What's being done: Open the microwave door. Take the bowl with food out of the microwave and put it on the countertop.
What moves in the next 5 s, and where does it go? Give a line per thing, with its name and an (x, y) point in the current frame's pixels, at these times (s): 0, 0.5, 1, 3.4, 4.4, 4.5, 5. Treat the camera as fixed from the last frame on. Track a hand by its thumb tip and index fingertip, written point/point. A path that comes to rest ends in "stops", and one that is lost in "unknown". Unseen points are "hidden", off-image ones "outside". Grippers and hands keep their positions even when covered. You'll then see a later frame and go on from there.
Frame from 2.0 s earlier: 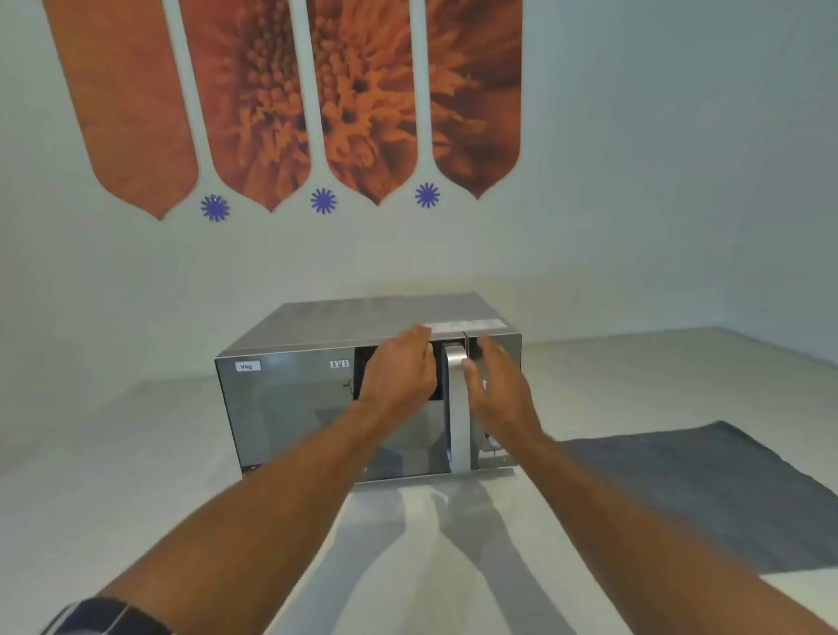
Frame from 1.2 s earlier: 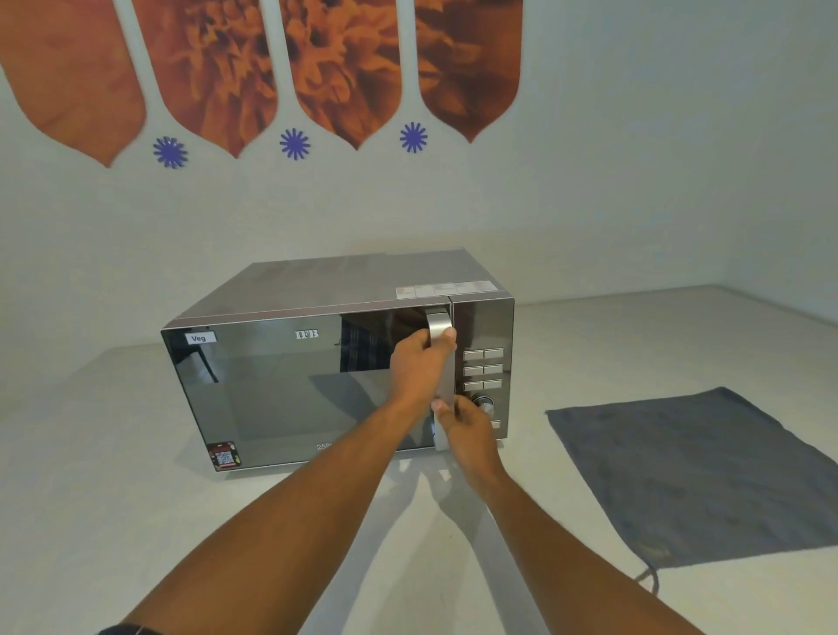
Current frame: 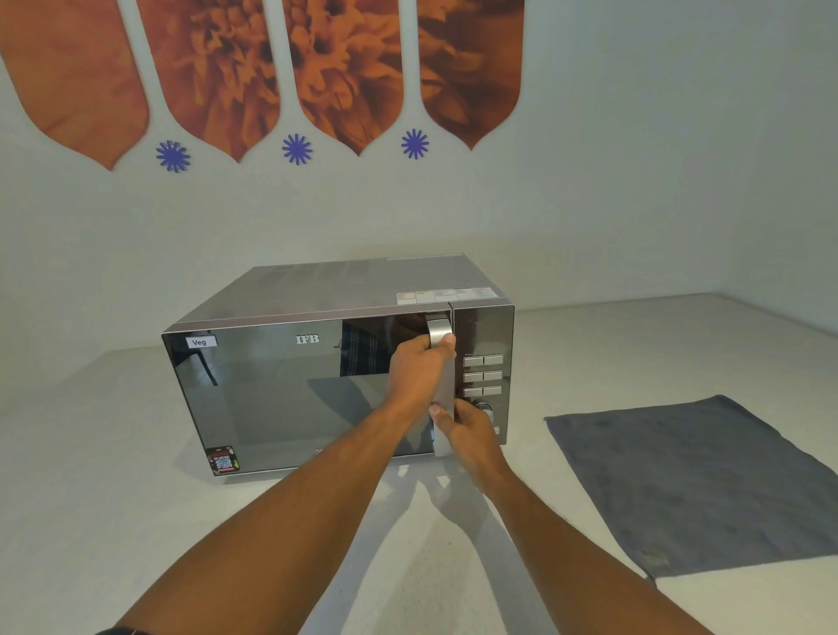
microwave door: (314, 391) (314, 392) (316, 401) (93, 502) stops
glass bowl of orange food: hidden hidden hidden (311, 378) (344, 373) stops
left hand: (448, 333)/(455, 347) (448, 334)/(453, 345) (448, 350)/(455, 365) (327, 421)/(311, 387) (312, 367)/(313, 366) (313, 367)/(317, 367) (314, 366)/(324, 365)
right hand: (431, 402)/(435, 402) (430, 403)/(435, 402) (430, 426)/(431, 435) (331, 446)/(331, 430) (370, 361)/(359, 367) (368, 361)/(357, 366) (364, 367)/(353, 368)

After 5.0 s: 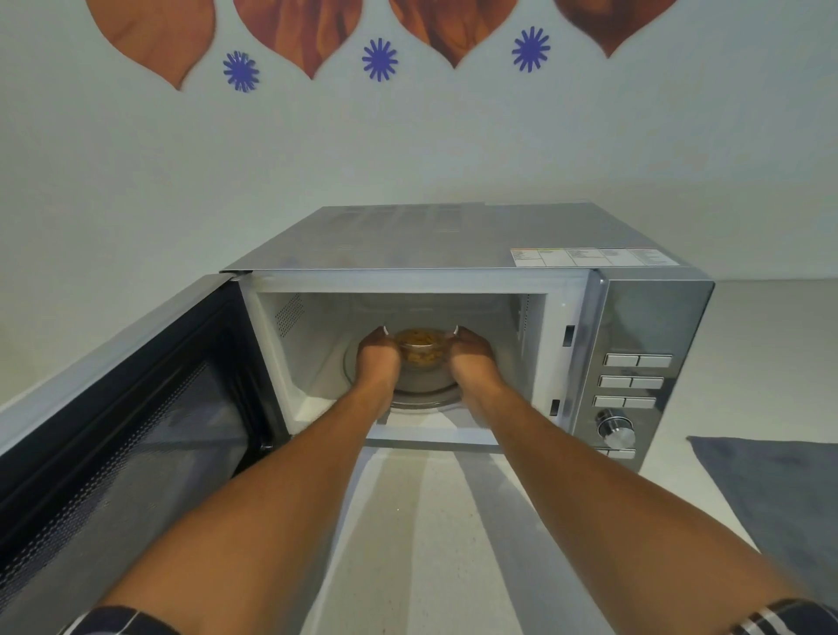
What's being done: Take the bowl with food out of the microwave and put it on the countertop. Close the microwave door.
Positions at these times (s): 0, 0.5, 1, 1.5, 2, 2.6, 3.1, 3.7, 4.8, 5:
microwave door: (124, 465) (124, 465) (124, 465) (124, 465) (124, 465) (124, 465) (124, 465) (110, 568) (317, 504) (320, 494)
glass bowl of orange food: (422, 347) (451, 403) (668, 520) outside outside stops
left hand: (387, 334)/(398, 333) (408, 401)/(400, 374) (620, 523)/(620, 478) (818, 493)/outside outside (673, 508)/(655, 472) (327, 588)/(315, 535) outside outside outside/(445, 579)
right hand: (448, 341)/(433, 341) (496, 396)/(497, 379) (737, 534)/(726, 516) outside outside (793, 548)/(770, 535) (379, 575)/(357, 561) outside (579, 557)/(482, 436) (677, 599)/(667, 498)

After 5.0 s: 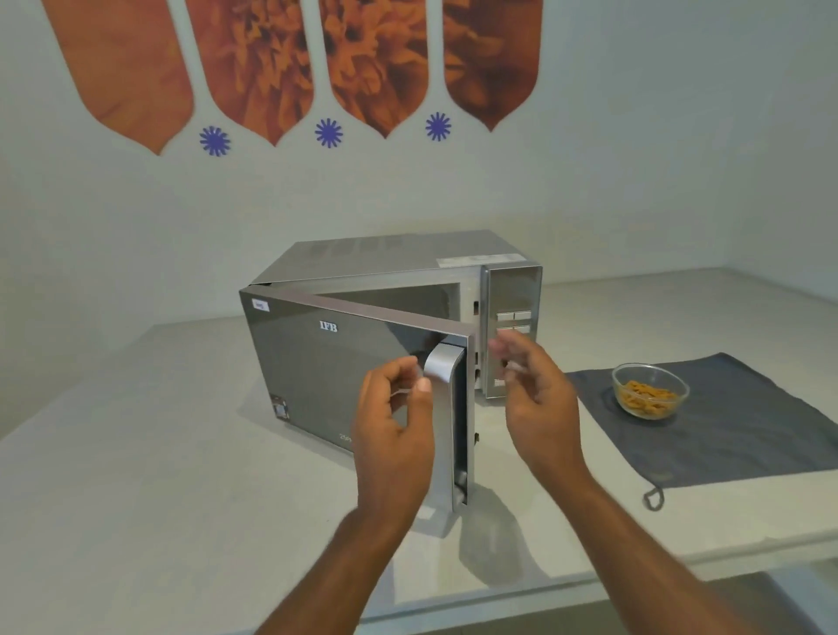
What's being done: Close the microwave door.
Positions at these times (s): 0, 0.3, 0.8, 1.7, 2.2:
microwave door: (348, 386) (365, 369) (371, 351) (370, 341) (371, 342)
left hand: (422, 379)/(419, 360) (471, 355)/(474, 345) (484, 324)/(482, 328) (481, 308)/(480, 316) (470, 356)/(475, 355)
right hand: (510, 379)/(496, 332) (477, 421)/(473, 401) (481, 386)/(477, 395) (481, 364)/(475, 366) (484, 381)/(477, 384)

